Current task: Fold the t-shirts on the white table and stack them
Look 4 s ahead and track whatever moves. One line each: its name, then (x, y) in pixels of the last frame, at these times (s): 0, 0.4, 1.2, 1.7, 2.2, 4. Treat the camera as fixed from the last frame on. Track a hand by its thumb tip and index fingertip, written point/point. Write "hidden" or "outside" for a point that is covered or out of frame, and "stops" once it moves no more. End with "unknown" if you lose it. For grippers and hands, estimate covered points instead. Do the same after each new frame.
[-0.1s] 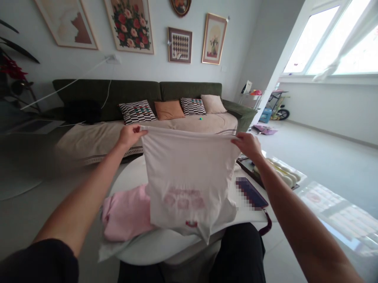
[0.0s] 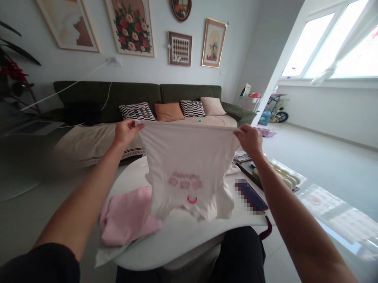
white t-shirt with pink print: (189, 167) (193, 172) (194, 203) (194, 200) (191, 196) hidden
left hand: (147, 121)/(142, 125) (147, 191)/(149, 189) (162, 243)/(167, 239) (183, 187)/(181, 178) unknown
right hand: (236, 131)/(238, 132) (244, 186)/(240, 183) (243, 229)/(237, 228) (219, 189)/(217, 192) (201, 162)/(201, 160) unknown

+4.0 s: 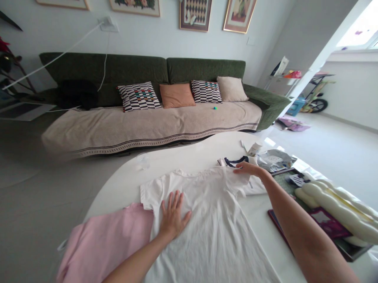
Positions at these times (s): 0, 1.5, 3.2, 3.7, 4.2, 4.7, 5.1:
white t-shirt with pink print: hidden (203, 244) (219, 242) (225, 251) (225, 251) (224, 235) (209, 235)

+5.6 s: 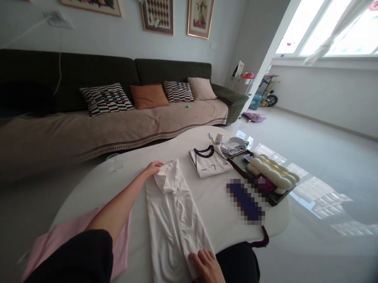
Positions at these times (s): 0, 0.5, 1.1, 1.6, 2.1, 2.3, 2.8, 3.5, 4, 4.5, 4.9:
white t-shirt with pink print: (176, 216) (174, 214) (174, 214) (174, 214) (174, 214) (175, 214) (174, 224) (166, 239) (168, 218) stops
left hand: (161, 172)/(163, 167) (183, 181)/(182, 170) (184, 172)/(180, 162) (182, 195)/(181, 181) outside/(181, 270) outside/(183, 269) outside (135, 253)/(148, 247) (149, 195)/(153, 192) (165, 207)/(164, 192) (164, 209)/(162, 193)
right hand: (195, 269)/(190, 259) (189, 242)/(184, 230) (186, 246)/(184, 226) (184, 248)/(183, 228) (212, 261)/(217, 258) (212, 262)/(216, 259) outside/(209, 274) (191, 228)/(190, 223) (179, 186)/(181, 184) (168, 201)/(168, 189) (168, 207)/(168, 192)

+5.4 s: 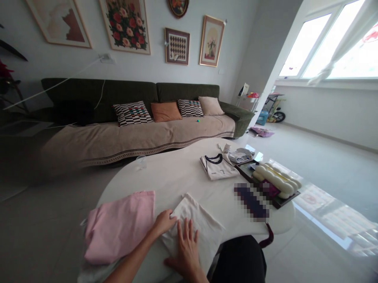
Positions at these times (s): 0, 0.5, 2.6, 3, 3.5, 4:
white t-shirt with pink print: (195, 232) (193, 237) (201, 207) (221, 165) (220, 163) (221, 168)
pink t-shirt with colorful print: (121, 225) (121, 225) hidden hidden hidden (126, 232)
left hand: (175, 218)/(174, 218) (176, 222)/(175, 224) (189, 206)/(191, 198) (213, 167)/(209, 158) (211, 175)/(203, 167) (138, 201)/(138, 193)
right hand: (168, 262)/(179, 223) (163, 267)/(174, 229) unknown

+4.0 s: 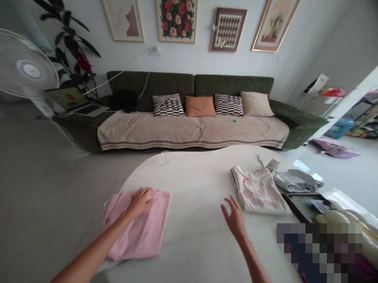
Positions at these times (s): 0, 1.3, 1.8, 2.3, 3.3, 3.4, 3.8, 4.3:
pink t-shirt with colorful print: (139, 225) (180, 201) (191, 181) (200, 165) (198, 221) stops
left hand: (154, 199)/(156, 191) (110, 192)/(116, 189) unknown
right hand: (225, 206)/(226, 199) (254, 264)/(263, 279) unknown

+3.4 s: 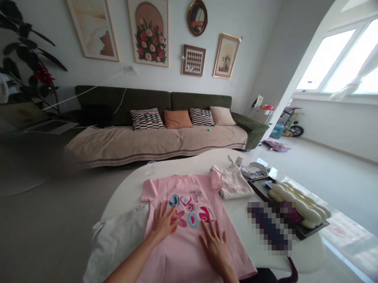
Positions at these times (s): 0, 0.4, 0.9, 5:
left hand: (178, 219)/(177, 204) (177, 211)/(177, 200) (179, 192)/(177, 182) (203, 188)/(202, 180)
right hand: (201, 235)/(202, 220) (201, 233)/(203, 219) (202, 231)/(204, 220) (225, 248)/(227, 239)

